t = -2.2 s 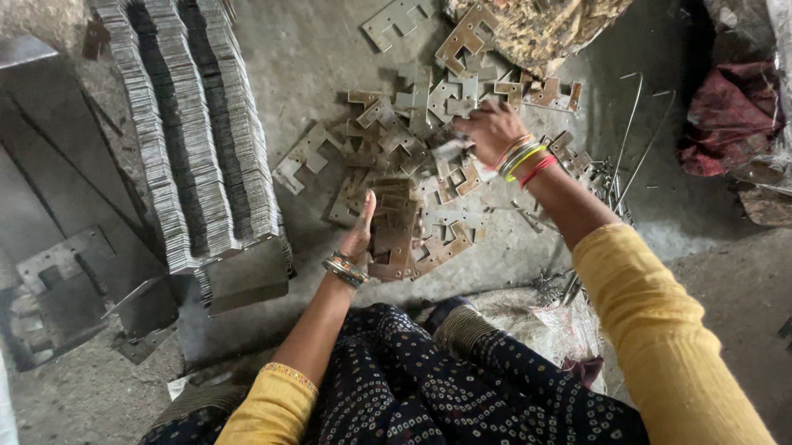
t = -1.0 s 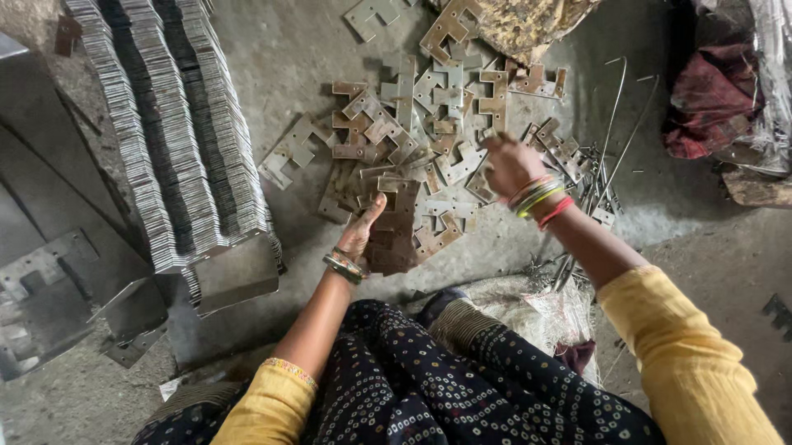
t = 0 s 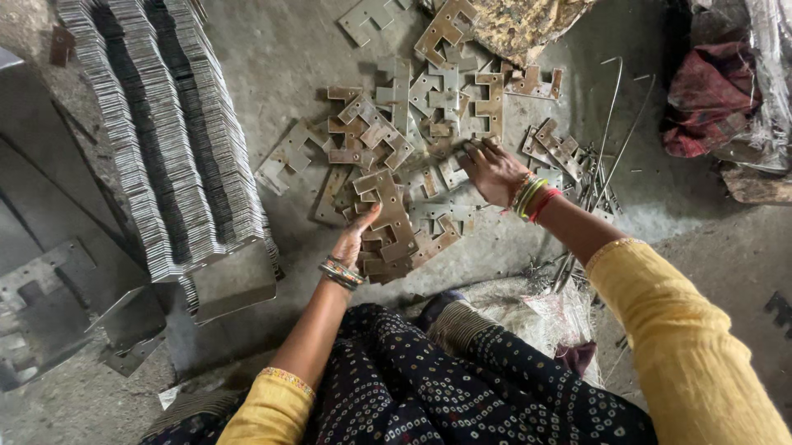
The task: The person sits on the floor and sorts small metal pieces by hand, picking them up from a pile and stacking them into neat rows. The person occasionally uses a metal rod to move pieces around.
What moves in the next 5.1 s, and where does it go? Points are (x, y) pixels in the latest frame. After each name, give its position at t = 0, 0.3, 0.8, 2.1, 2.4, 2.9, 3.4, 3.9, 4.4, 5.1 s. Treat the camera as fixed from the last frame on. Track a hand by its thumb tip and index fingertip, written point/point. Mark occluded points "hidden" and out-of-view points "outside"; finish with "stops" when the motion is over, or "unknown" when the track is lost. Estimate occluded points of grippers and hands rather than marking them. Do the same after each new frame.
bunch of E-shaped metal plates: (386, 229) (382, 224) (387, 227) (356, 232) (359, 234) (349, 242) (341, 251) (332, 242) (324, 257) (337, 253)
left hand: (371, 211)/(381, 206) (369, 208)/(379, 201) (356, 202)/(385, 203) (333, 218)/(341, 209) (329, 220)/(340, 217) (317, 225)/(333, 214) (314, 230)/(341, 221) (301, 236)/(332, 222) (282, 240)/(330, 224) (321, 242)/(339, 233)
right hand: (470, 164)/(460, 149) (482, 169)/(468, 155) (459, 166)/(462, 141) (464, 197)/(455, 182) (439, 207)/(431, 191) (429, 202)/(415, 191) (388, 163)/(379, 132) (391, 153)/(387, 120) (366, 154)/(339, 138) (411, 107)/(423, 83)

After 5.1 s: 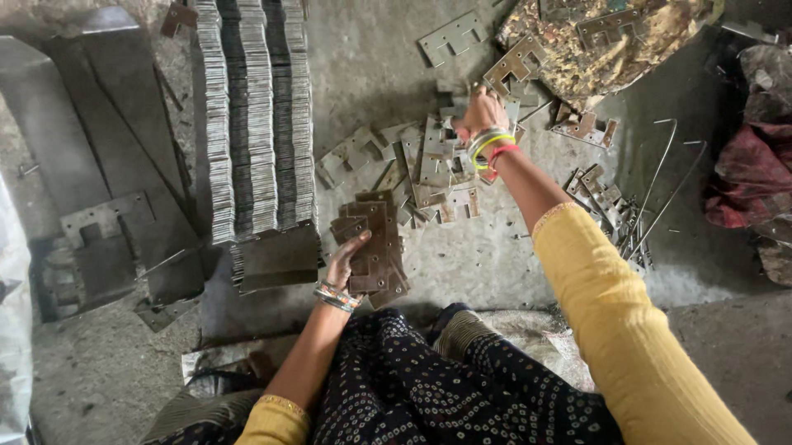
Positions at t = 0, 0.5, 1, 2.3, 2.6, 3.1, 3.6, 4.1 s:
bunch of E-shaped metal plates: (374, 248) (375, 235) (381, 241) (387, 236) (406, 234) (462, 259) (448, 241) (458, 243)
left hand: (362, 235)/(378, 230) (358, 222)/(383, 217) (347, 218)/(374, 216) (366, 221)/(393, 221) (400, 224)/(416, 223) (434, 267)/(443, 250) (426, 215)/(433, 209) (427, 215)/(443, 200)
right hand: (464, 126)/(479, 105) (444, 118)/(452, 109) (443, 183)/(419, 148) (492, 187)/(479, 176) (446, 223)/(451, 183) (448, 264)/(480, 228) (460, 265)/(487, 225) (455, 269)/(488, 223)

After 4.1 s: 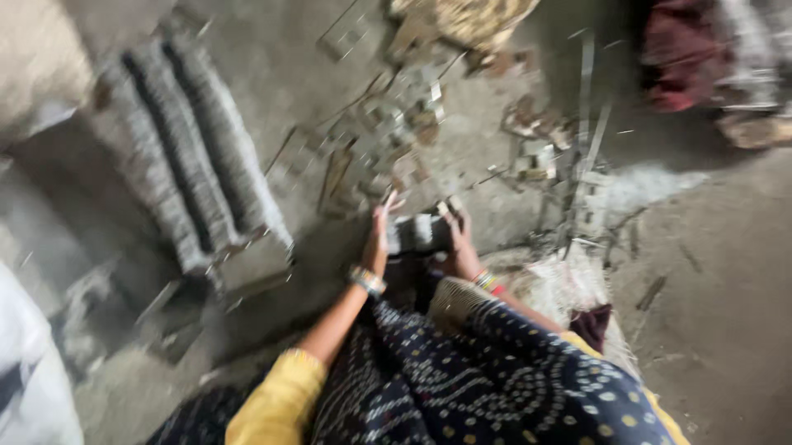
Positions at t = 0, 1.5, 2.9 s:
bunch of E-shaped metal plates: (418, 234) (204, 315) (233, 294)
bent sheet-metal end support: (252, 267) (146, 362) (152, 347)
left hand: (379, 217)/(393, 197) (163, 311)/(157, 291) (195, 292)/(182, 274)
right hand: (425, 259)/(437, 206) (239, 339)/(208, 272) (249, 335)/(207, 292)

